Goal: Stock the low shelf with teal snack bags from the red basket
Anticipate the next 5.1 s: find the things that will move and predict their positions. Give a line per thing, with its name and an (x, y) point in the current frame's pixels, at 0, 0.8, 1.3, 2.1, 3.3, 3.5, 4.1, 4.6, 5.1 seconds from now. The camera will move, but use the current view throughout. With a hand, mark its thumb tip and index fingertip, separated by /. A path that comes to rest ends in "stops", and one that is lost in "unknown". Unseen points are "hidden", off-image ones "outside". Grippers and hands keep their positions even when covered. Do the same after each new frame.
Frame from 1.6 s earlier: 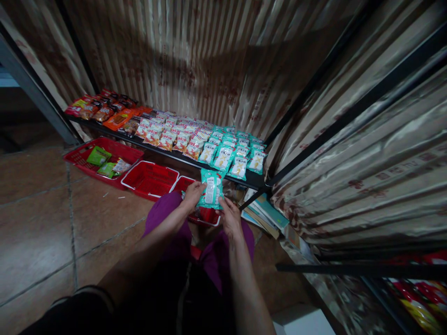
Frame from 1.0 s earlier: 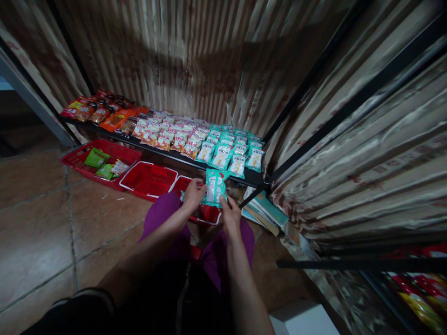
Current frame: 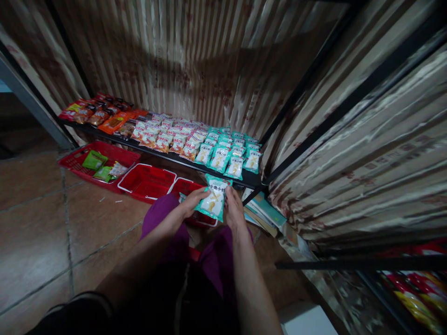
teal snack bag: (214, 197) (222, 201) (213, 189) (212, 194) (215, 216) (219, 214) (219, 213) (215, 207) (217, 204)
left hand: (213, 192)/(215, 191) (216, 206)/(216, 197) (211, 194)/(209, 190) (212, 187)/(208, 186) unknown
right hand: (226, 189)/(225, 186) (231, 186)/(229, 190) (217, 199)/(220, 194) (213, 209)/(218, 195) (229, 198)/(226, 198) (233, 198)/(229, 198) (234, 202)/(234, 199) (223, 206)/(221, 201) (221, 207)/(223, 202)

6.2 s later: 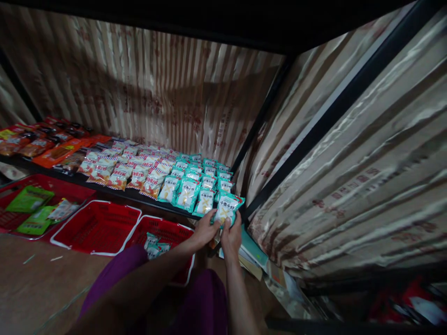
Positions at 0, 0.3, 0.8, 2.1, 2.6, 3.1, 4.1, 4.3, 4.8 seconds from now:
teal snack bag: (226, 210) (226, 203) (228, 201) (226, 197) (228, 199) (230, 200) (230, 196) stops
right hand: (229, 219)/(237, 211) (227, 214)/(235, 204) (227, 211)/(237, 202) (222, 210)/(231, 201) (223, 203)/(235, 201) (227, 198)/(239, 197) (227, 196)/(237, 194) stops

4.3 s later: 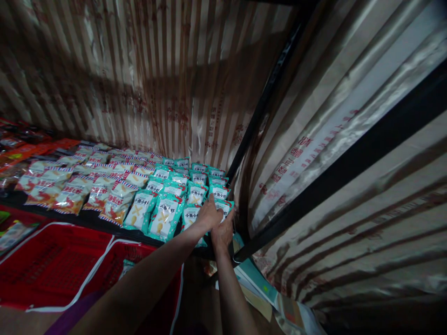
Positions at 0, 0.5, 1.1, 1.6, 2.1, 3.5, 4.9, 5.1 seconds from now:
teal snack bag: (222, 211) (221, 210) (218, 212) (219, 213) (217, 216) (212, 222) stops
teal snack bag: (191, 220) (191, 220) (191, 220) (191, 220) (191, 225) (196, 211) (196, 210) (192, 215)
left hand: (219, 209)/(212, 193) (219, 214)/(212, 197) (217, 244)/(217, 220) (193, 255)/(201, 243) (185, 255)/(194, 240) (191, 240)/(196, 226) (192, 247)/(192, 228) (190, 255)/(191, 235)
right hand: (219, 212)/(232, 207) (216, 213)/(232, 207) (214, 210)/(230, 208) (213, 209)/(231, 207) (208, 214)/(234, 210) (196, 226)/(204, 213) (196, 234)/(198, 220) (193, 237)/(195, 219)

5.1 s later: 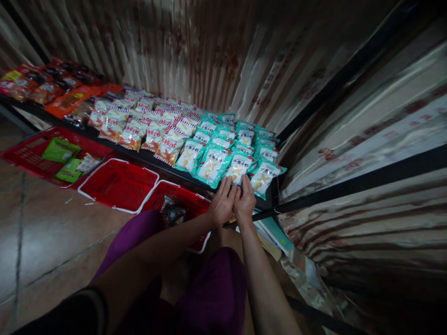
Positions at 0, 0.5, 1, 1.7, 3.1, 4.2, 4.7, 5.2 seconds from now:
teal snack bag: (237, 170) (234, 170) (237, 169) (239, 170) (244, 163) stops
left hand: (236, 200)/(238, 185) (234, 199)/(237, 184) (229, 201)/(238, 185) (231, 200)/(241, 184) (238, 187)/(247, 173) (242, 182)/(245, 167) stops
right hand: (241, 186)/(243, 173) (241, 184)/(243, 173) (257, 151)/(255, 145) (254, 147)/(249, 143) (256, 137)/(250, 136) (268, 185)/(281, 179) (264, 179)/(286, 174) (266, 182)/(291, 177)

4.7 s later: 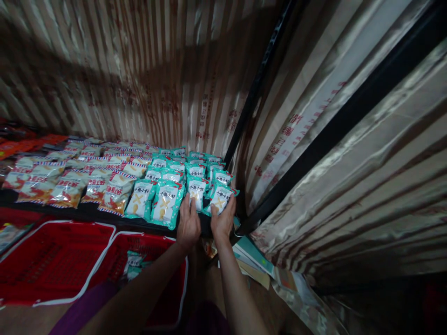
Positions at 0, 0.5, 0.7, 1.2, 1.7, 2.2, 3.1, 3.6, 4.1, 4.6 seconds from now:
teal snack bag: (220, 200) (221, 200) (223, 202) (214, 205) (205, 203) (200, 203) (195, 201) (195, 201) (195, 198) (193, 201)
left hand: (195, 214)/(195, 197) (195, 213)/(195, 198) (193, 214)/(195, 199) (192, 213)/(193, 199) (196, 215)/(191, 198) (196, 218)/(189, 200) (197, 218)/(193, 200) (196, 215)/(192, 198) (196, 214)/(191, 198) (183, 229)/(186, 213)
right hand: (216, 205)/(233, 194) (218, 207)/(236, 197) (220, 208)/(238, 199) (213, 212)/(230, 198) (204, 211)/(221, 197) (198, 211)/(215, 197) (201, 210)/(210, 195) (201, 197)/(209, 186) (198, 206)/(208, 191) (196, 211)/(197, 195)

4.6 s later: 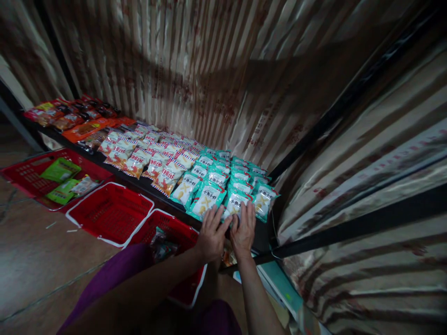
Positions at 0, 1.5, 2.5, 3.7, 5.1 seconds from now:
left hand: (221, 229)/(229, 215) (206, 208)/(205, 191) (207, 207)/(206, 190) (207, 208)/(203, 187) (171, 184)/(162, 169)
right hand: (236, 217)/(240, 202) (224, 210)/(242, 201) (226, 203)/(243, 198) (225, 201)/(244, 198) (226, 205)/(249, 201)

